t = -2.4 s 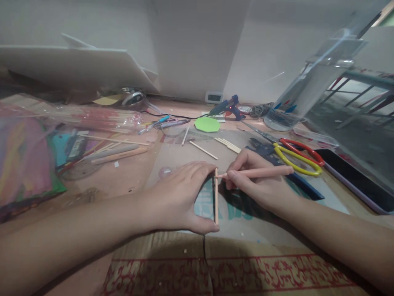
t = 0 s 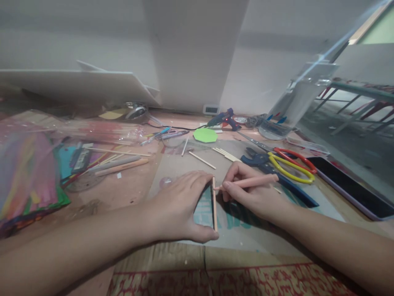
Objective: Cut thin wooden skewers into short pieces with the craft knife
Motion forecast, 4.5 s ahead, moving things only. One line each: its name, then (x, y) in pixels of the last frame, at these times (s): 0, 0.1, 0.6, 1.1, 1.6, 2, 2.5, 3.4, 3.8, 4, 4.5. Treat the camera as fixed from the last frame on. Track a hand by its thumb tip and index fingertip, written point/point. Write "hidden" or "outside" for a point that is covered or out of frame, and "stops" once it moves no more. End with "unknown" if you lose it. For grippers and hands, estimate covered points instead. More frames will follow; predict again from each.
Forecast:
pink marker pen: (248, 183) (249, 185) (249, 187) (250, 194) (256, 176) (248, 167) (249, 170) (251, 174) (248, 174) (250, 174) (243, 177)
short wooden skewer piece: (214, 204) (214, 204) (214, 203) (215, 202) (214, 194) (180, 155) (185, 146) stops
short wooden skewer piece: (202, 160) (202, 160) (202, 160) (202, 160) (202, 160) (202, 160) (202, 160) (210, 204) (212, 205) (212, 202) (221, 201)
left hand: (213, 238)/(215, 184) (213, 238)/(215, 184) (215, 238)/(214, 182) (215, 235)/(214, 179) (218, 226)/(211, 170) (183, 175)/(187, 134) (178, 161)/(186, 132) (208, 196)/(216, 181) (221, 237)/(217, 181) (217, 231)/(214, 170) (222, 245)/(228, 172)
right hand: (220, 184)/(230, 189) (220, 187)/(230, 192) (221, 190)/(232, 195) (221, 198)/(232, 204) (228, 173)/(237, 181) (223, 165)/(231, 175) (223, 166)/(231, 176) (229, 164)/(222, 169) (226, 164)/(220, 167) (228, 164)/(222, 167) (218, 182)/(228, 175)

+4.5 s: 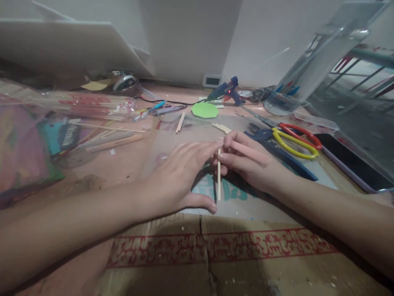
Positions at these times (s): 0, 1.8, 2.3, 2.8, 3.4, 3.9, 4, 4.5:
pink marker pen: (245, 150) (254, 143) (266, 140) (243, 149) (240, 150) (241, 153) (240, 151) (240, 156)
short wooden skewer piece: (219, 174) (211, 182) stops
left hand: (218, 214)/(229, 145) (215, 216)/(215, 151) (215, 213)/(214, 149) (214, 210)/(214, 151) stops
right hand: (217, 156)/(229, 149) (222, 142)/(225, 147) (231, 144)/(243, 147) (220, 148)/(230, 152) (218, 152)/(228, 156) (216, 154)/(228, 158) (216, 154)/(229, 158) (216, 159)/(229, 161)

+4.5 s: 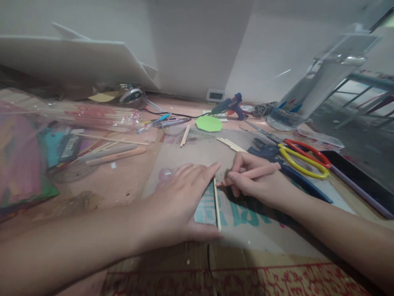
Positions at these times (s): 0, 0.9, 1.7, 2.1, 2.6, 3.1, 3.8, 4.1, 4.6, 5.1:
pink marker pen: (250, 175) (252, 175) (252, 182) (253, 186) (254, 187) (255, 190) (256, 198) stops
left hand: (219, 234)/(221, 168) (222, 232)/(218, 164) (219, 231)/(218, 165) (220, 230)/(218, 166) (220, 228)/(219, 166) (220, 227)/(218, 164) (218, 226)/(220, 165) (216, 224)/(219, 165) stops
right hand: (223, 177)/(238, 180) (228, 175)/(240, 181) (228, 181)/(240, 189) (229, 187)/(241, 195) (227, 192)/(241, 198) (228, 196)/(243, 203) (229, 207)/(242, 210) (230, 211)/(241, 211) (229, 209)/(241, 210) (228, 203)/(240, 207)

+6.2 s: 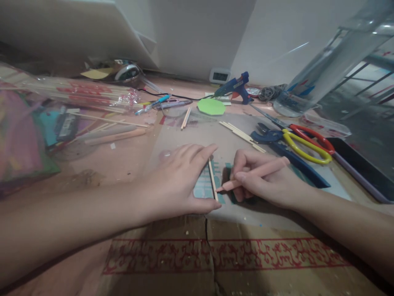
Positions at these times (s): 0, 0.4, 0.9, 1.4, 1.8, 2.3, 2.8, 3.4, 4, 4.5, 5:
pink marker pen: (254, 174) (252, 168) (252, 168) (250, 164) (250, 159) (248, 158) (248, 158) (252, 149) (254, 148) (257, 144) (253, 155)
right hand: (227, 178)/(241, 184) (225, 168)/(237, 175) (225, 166)/(237, 174) (225, 161)/(236, 170) (224, 157)/(234, 169) (225, 156)/(230, 167) (226, 157)/(234, 166) (234, 142)/(241, 151) (237, 138)/(240, 151) (240, 133)/(235, 144) (224, 160)/(237, 156)

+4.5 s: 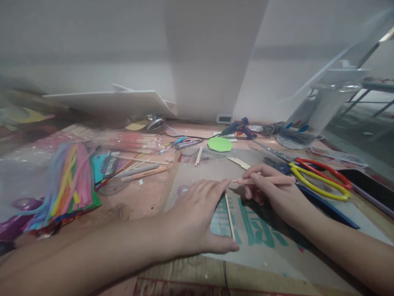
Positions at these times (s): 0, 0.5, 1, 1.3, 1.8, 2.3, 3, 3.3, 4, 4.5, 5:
pink marker pen: (263, 181) (260, 192) (255, 193) (255, 195) (260, 189) (258, 196) (259, 201) (259, 202) (262, 213) (262, 216) (262, 212)
left hand: (235, 252)/(232, 183) (232, 246)/(234, 181) (236, 246)/(240, 178) (236, 248)/(238, 178) (234, 251)/(228, 182) (234, 250)/(230, 184) (233, 246)/(230, 184) (234, 248)/(229, 185) (232, 244)/(229, 184) (231, 242)/(229, 184) (234, 246)/(230, 185)
right hand: (246, 171)/(243, 180) (234, 196)/(246, 193) (226, 208)/(243, 197) (227, 210)/(241, 198) (242, 182)/(239, 195) (236, 194)/(248, 200) (234, 202)/(249, 210) (235, 203)/(250, 211) (234, 219)/(251, 222) (235, 224)/(251, 226) (236, 215)/(250, 221)

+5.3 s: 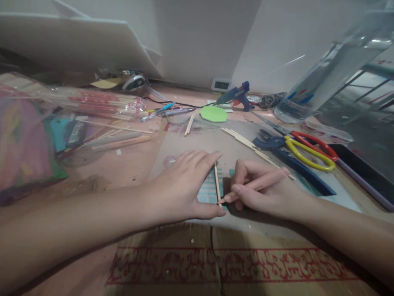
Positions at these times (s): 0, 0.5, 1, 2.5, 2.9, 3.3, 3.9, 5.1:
pink marker pen: (254, 186) (259, 187) (258, 184) (254, 177) (254, 175) (254, 177) (253, 178) (251, 170)
right hand: (227, 192)/(240, 198) (228, 191)/(244, 198) (227, 188)/(243, 193) (226, 176)/(239, 185) (224, 177)/(240, 184) (224, 177)/(239, 185) (223, 180)/(239, 186) (226, 168)/(236, 177)

